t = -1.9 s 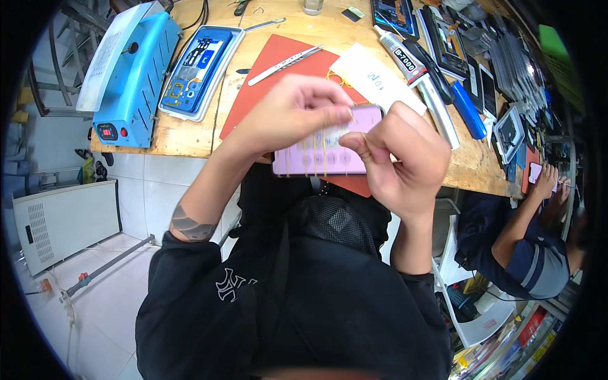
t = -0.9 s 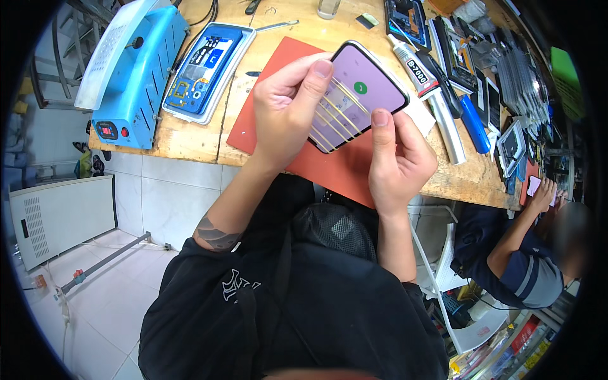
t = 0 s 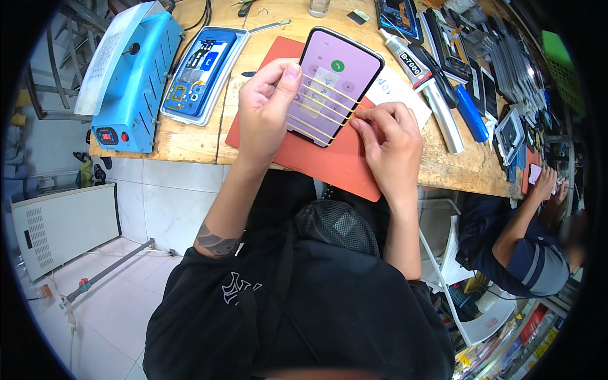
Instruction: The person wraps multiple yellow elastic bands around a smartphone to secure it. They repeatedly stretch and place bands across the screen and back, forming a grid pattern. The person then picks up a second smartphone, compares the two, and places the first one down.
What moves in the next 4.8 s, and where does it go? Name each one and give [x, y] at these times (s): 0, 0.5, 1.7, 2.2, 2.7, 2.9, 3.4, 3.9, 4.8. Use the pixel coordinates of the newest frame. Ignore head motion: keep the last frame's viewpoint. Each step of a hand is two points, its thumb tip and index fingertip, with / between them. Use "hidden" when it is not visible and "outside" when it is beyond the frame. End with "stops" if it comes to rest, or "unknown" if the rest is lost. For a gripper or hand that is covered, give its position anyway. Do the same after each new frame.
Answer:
smartphone with pink screen: [331, 87] [346, 129] [343, 185] [337, 166] [304, 87] [291, 78] [326, 93] [340, 114] [303, 121]
yellow elastic band: [332, 88] [348, 136] hidden hidden hidden hidden hidden hidden hidden
yellow elastic band: [359, 111] [370, 80] [389, 144] [395, 102] [318, 80] [300, 69] hidden hidden hidden
yellow elastic band: hidden hidden hidden hidden [355, 86] [340, 84] [355, 78] [374, 69] [367, 102]
left hand: [294, 62]/[312, 66] [367, 96]/[367, 77] [377, 157]/[364, 155] [373, 139]/[369, 134] [298, 55]/[304, 49] [267, 55]/[273, 45] [326, 70]/[325, 58] [364, 95]/[367, 64] [322, 102]/[320, 88]
right hand: [360, 124]/[367, 119] [387, 88]/[380, 88] [402, 125]/[418, 139] [408, 82]/[433, 115] [381, 106]/[384, 85] [355, 96]/[355, 88] [374, 63]/[379, 65] [387, 53]/[389, 59] [376, 83]/[380, 86]

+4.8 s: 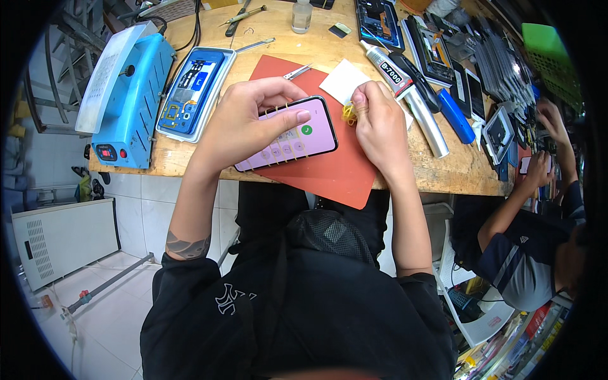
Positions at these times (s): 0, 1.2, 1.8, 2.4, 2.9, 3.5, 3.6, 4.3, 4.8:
smartphone with pink screen: [287, 136] [321, 144] [311, 193] [283, 133] [309, 187] [314, 206] [315, 193] [280, 105] [295, 112]
yellow elastic band: [350, 113] hidden [346, 130] [329, 175] [337, 185] [361, 156] [371, 136] [284, 91] [306, 106]
yellow elastic band: hidden hidden hidden hidden hidden hidden hidden [324, 114] [328, 98]
left hand: [303, 117]/[302, 103] [335, 111]/[334, 90] [336, 175]/[340, 148] [295, 90]/[296, 82] [346, 158]/[340, 155] [348, 190]/[344, 179] [350, 165]/[346, 158] [248, 70]/[256, 57] [269, 86]/[276, 77]
right hand: [357, 94]/[361, 97] [345, 107]/[348, 98] [351, 124]/[352, 123] [327, 225]/[360, 220] [361, 153]/[383, 163] [337, 122]/[374, 133] [341, 132]/[381, 144] [334, 127]/[333, 113] [365, 87]/[368, 88]

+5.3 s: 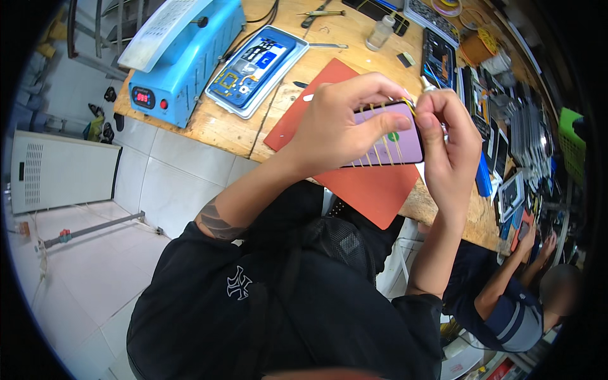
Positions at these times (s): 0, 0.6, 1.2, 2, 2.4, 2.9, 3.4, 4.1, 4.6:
smartphone with pink screen: [378, 139] [368, 160] [357, 196] [363, 131] [360, 121] [317, 109] [313, 108] [341, 118] [337, 118]
yellow elastic band: [409, 104] [432, 222] [415, 185] [387, 121] [380, 112] hidden hidden hidden hidden
yellow elastic band: hidden hidden hidden hidden hidden [367, 144] [368, 114] [389, 87] [382, 113]
yellow elastic band: [365, 102] [365, 102] [365, 102] [365, 102] [365, 102] [365, 102] [363, 100] [391, 85] [386, 112]
left hand: [405, 120]/[403, 96] [399, 117]/[396, 117] [402, 182]/[391, 171] [379, 93]/[371, 85] [362, 83]/[354, 72] [324, 88]/[315, 60] [331, 87]/[326, 68] [370, 112]/[372, 81] [368, 105]/[368, 89]
right hand: [418, 110]/[423, 114] [420, 298]/[439, 269] [416, 169]/[429, 180] [394, 152]/[425, 125] [390, 138]/[411, 120] [374, 138]/[379, 136] [371, 114]/[378, 108] [396, 95]/[405, 98] [378, 126]/[392, 123]

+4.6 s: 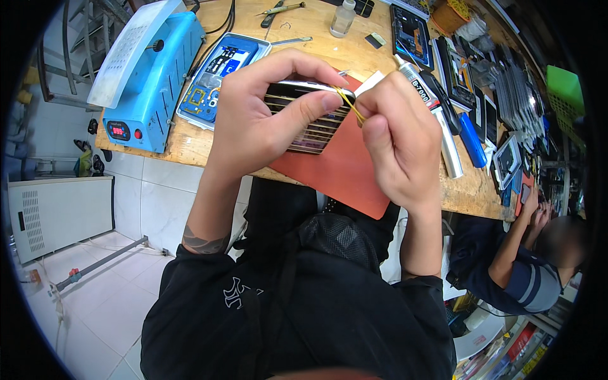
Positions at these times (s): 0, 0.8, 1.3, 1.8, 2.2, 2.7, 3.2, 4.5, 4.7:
smartphone with pink screen: [304, 119] [260, 117] [287, 120] [295, 118] [293, 118] [306, 123] [316, 120] [295, 101] [303, 99]
yellow elastic band: [350, 104] [264, 121] hidden hidden hidden hidden hidden hidden hidden
yellow elastic band: [350, 104] [270, 118] hidden hidden hidden hidden hidden hidden hidden
yellow elastic band: hidden hidden hidden hidden [474, 10] [366, 124] [366, 98] [312, 106] [320, 98]
left hand: [334, 99]/[332, 81] [205, 89]/[207, 74] [287, 112]/[266, 101] [310, 126]/[288, 107] [313, 126]/[296, 106] [319, 116]/[313, 94] [352, 116]/[352, 83] [296, 72]/[281, 61] [314, 71]/[308, 49]
right hand: [349, 119]/[363, 113] [299, 173]/[297, 151] [466, 11]/[466, 9] [457, 10]/[465, 9] [476, 7]/[479, 9] [374, 127]/[380, 128] [368, 116]/[374, 105] [387, 139]/[391, 135] [384, 127]/[388, 125]

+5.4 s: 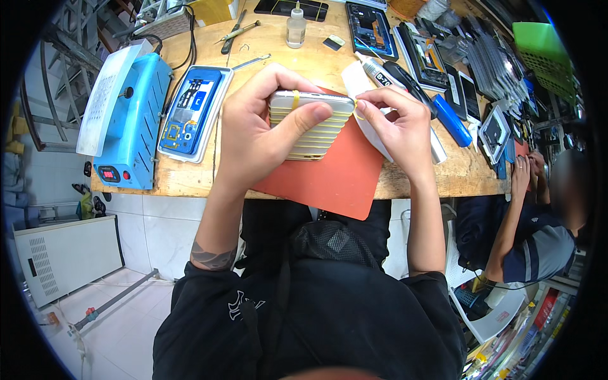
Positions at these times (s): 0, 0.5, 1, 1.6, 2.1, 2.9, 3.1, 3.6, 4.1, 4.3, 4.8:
smartphone with pink screen: [309, 125] [305, 127] [306, 128] [311, 143] [316, 138] [269, 118] [284, 117] [303, 112] [304, 109] stops
twisted yellow elastic band: [358, 110] [344, 88] [318, 83] [326, 84] [333, 110] [284, 151] [276, 126] hidden hidden hidden hidden
left hand: [324, 107]/[312, 95] [285, 93]/[281, 92] [328, 94]/[320, 63] [314, 102]/[319, 107] [315, 109]/[312, 101] [225, 79]/[224, 76] [260, 87]/[251, 80] [283, 104]/[275, 86] [295, 109]/[277, 93] stops
right hand: [363, 105]/[364, 101] [352, 88]/[349, 82] [335, 92]/[333, 89] [332, 73]/[337, 74] [353, 136]/[360, 126] [309, 178]/[310, 173] [326, 180]/[326, 170] outside outside outside [422, 13]/[423, 11]

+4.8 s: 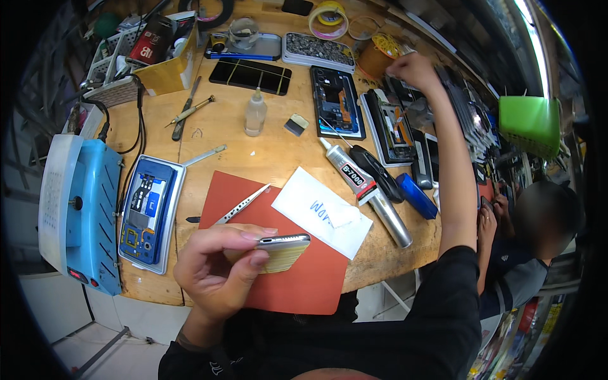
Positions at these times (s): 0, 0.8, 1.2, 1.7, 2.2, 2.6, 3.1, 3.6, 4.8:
smartphone with pink screen: [275, 253] [268, 253] [254, 266] [257, 297] [254, 288] [215, 273] [207, 269] [233, 256] [218, 276]
yellow elastic band: hidden hidden [395, 108] [287, 230] [267, 263] [250, 263] [208, 279] [228, 268] hidden
left hand: [263, 255]/[242, 237] [257, 253]/[235, 236] [234, 247]/[219, 225] [260, 286]/[238, 244] [271, 278]/[261, 251] [185, 253]/[178, 228] [164, 248]/[162, 230] [182, 256]/[188, 234] [168, 239]/[177, 230]
right hand: [390, 70]/[391, 66] [371, 75]/[380, 78] [397, 99]/[390, 105] [287, 240]/[289, 219] [283, 268]/[284, 252] [296, 263]/[304, 261] [272, 275]/[283, 274] [251, 277]/[255, 258] [283, 253]/[290, 226]

